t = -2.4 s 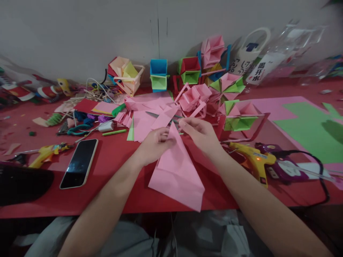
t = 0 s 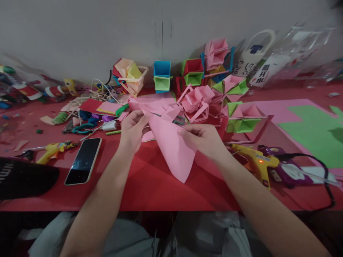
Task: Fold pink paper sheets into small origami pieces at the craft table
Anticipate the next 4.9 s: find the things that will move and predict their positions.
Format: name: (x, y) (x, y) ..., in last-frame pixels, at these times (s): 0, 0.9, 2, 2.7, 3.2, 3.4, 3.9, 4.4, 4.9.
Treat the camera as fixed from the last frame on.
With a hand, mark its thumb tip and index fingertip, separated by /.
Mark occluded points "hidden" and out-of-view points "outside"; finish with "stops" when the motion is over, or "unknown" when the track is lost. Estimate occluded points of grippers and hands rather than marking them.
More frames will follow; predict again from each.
folded pink paper sheet: (174, 144) (174, 145) (174, 146) (174, 147) (173, 143) (174, 145) (175, 140) (177, 133) (176, 128)
left hand: (151, 115)/(147, 115) (149, 114)/(143, 114) (146, 112)/(144, 112) (145, 111)/(145, 114) (158, 120)/(156, 118) (155, 118)/(153, 121) (163, 122)/(159, 131) (167, 126)/(163, 134) (165, 126)/(164, 131)
right hand: (180, 132)/(179, 135) (179, 132)/(177, 133) (180, 134)/(177, 135) (180, 134)/(179, 137) (183, 130)/(180, 132) (183, 130)/(180, 131) (187, 126)/(184, 128) (192, 122)/(189, 122) (193, 120)/(189, 121)

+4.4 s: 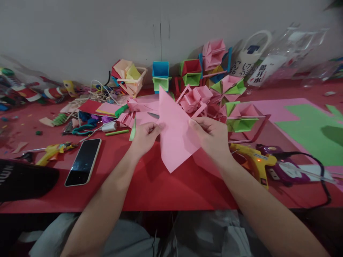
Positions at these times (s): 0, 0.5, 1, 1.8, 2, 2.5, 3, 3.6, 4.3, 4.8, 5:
folded pink paper sheet: (176, 133) (175, 128) (175, 125) (167, 160) (170, 165) (152, 148) (147, 141) (156, 142) (157, 123) (166, 132) (167, 131)
left hand: (166, 126)/(162, 135) (164, 127)/(163, 131) (158, 127)/(157, 133) (160, 143)/(162, 148) (163, 145)/(165, 150) (143, 132)/(147, 133) (135, 127)/(137, 127) (146, 130)/(146, 132) (165, 130)/(166, 121) (162, 128)/(161, 119) (158, 125)/(149, 111)
right hand: (191, 122)/(188, 122) (192, 120)/(188, 121) (190, 121)/(188, 122) (178, 139)/(178, 142) (172, 146)/(172, 149) (177, 144)/(177, 148) (185, 136)/(184, 139) (181, 126)/(179, 129) (174, 140)/(167, 120) (183, 125)/(182, 127) (184, 125)/(182, 125)

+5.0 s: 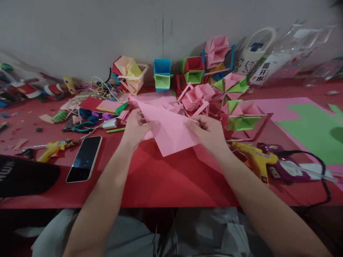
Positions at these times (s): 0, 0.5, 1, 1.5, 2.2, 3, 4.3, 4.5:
folded pink paper sheet: (169, 128) (174, 159) (167, 120) (173, 130) (176, 137) (176, 148) (169, 140) (168, 140)
left hand: (159, 123)/(151, 109) (168, 144)/(170, 137) (160, 121)/(154, 114) (158, 123)/(157, 118) (145, 123)/(151, 123) (174, 142)/(167, 146) (170, 132)/(157, 137) (171, 133)/(157, 137)
right hand: (186, 122)/(184, 122) (178, 138)/(176, 135) (186, 123)/(182, 117) (184, 125)/(181, 122) (186, 126)/(183, 119) (179, 133)/(172, 125) (177, 135)/(174, 135) (178, 134)/(176, 135)

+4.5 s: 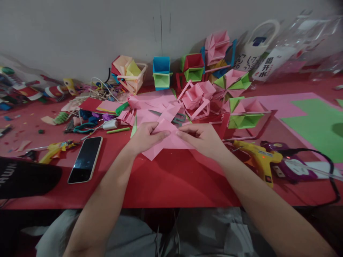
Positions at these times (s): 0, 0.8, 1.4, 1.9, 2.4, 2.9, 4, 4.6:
left hand: (171, 133)/(157, 137) (166, 133)/(164, 134) (163, 129)/(162, 132) (159, 122)/(157, 127) (160, 119)/(154, 131) (161, 120)/(154, 131) (164, 123)/(156, 134) (166, 126)/(153, 135)
right hand: (178, 134)/(176, 135) (179, 140)/(176, 142) (180, 140)/(176, 141) (178, 137)/(177, 139) (179, 133)/(182, 141) (178, 134)/(181, 142) (177, 136)/(180, 144) (181, 131)/(183, 139)

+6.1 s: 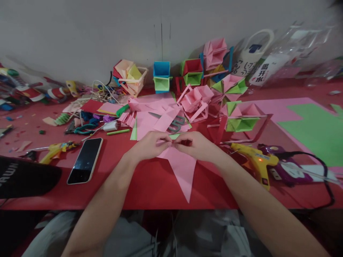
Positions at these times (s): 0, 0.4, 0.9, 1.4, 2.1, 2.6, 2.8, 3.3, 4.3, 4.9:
folded pink paper sheet: (179, 160) (168, 154) (166, 147) (171, 153) (174, 137) (172, 131) (172, 132) (165, 135) (169, 160) (169, 164)
left hand: (170, 143)/(172, 146) (156, 135)/(157, 138) (153, 133)/(153, 135) (166, 140)/(169, 142) (140, 130)/(140, 132) (152, 122)/(160, 123) (171, 138)/(167, 124) (170, 134)/(166, 116) (163, 146)/(163, 146) (168, 140)/(164, 141)
right hand: (177, 146)/(174, 148) (180, 144)/(179, 147) (175, 137)/(174, 139) (176, 142)/(172, 145) (187, 131)/(183, 133) (187, 125)/(185, 127) (185, 126)/(185, 121) (170, 142)/(173, 128) (180, 138)/(177, 133) (180, 139)/(175, 139)

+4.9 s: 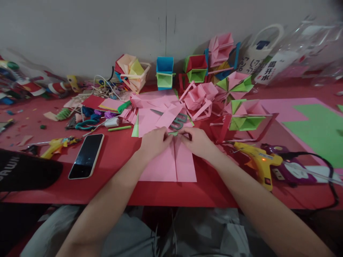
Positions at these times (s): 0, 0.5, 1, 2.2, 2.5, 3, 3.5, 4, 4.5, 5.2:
folded pink paper sheet: (170, 161) (168, 162) (170, 161) (164, 154) (163, 154) (164, 155) (164, 154) (164, 148) stops
left hand: (170, 137)/(166, 139) (169, 137)/(166, 137) (169, 135)/(167, 137) (165, 134)/(162, 136) (165, 134)/(162, 136) (168, 133)/(161, 136) (168, 132)/(162, 136) (164, 131)/(159, 132) stops
right hand: (182, 137)/(177, 137) (184, 141)/(180, 138) (182, 138)/(182, 134) (181, 141)/(180, 143) (181, 141)/(180, 142) (180, 140)/(180, 139) (177, 144)/(175, 142) (178, 139)/(176, 139) (181, 138)/(179, 139) (183, 141)/(180, 143)

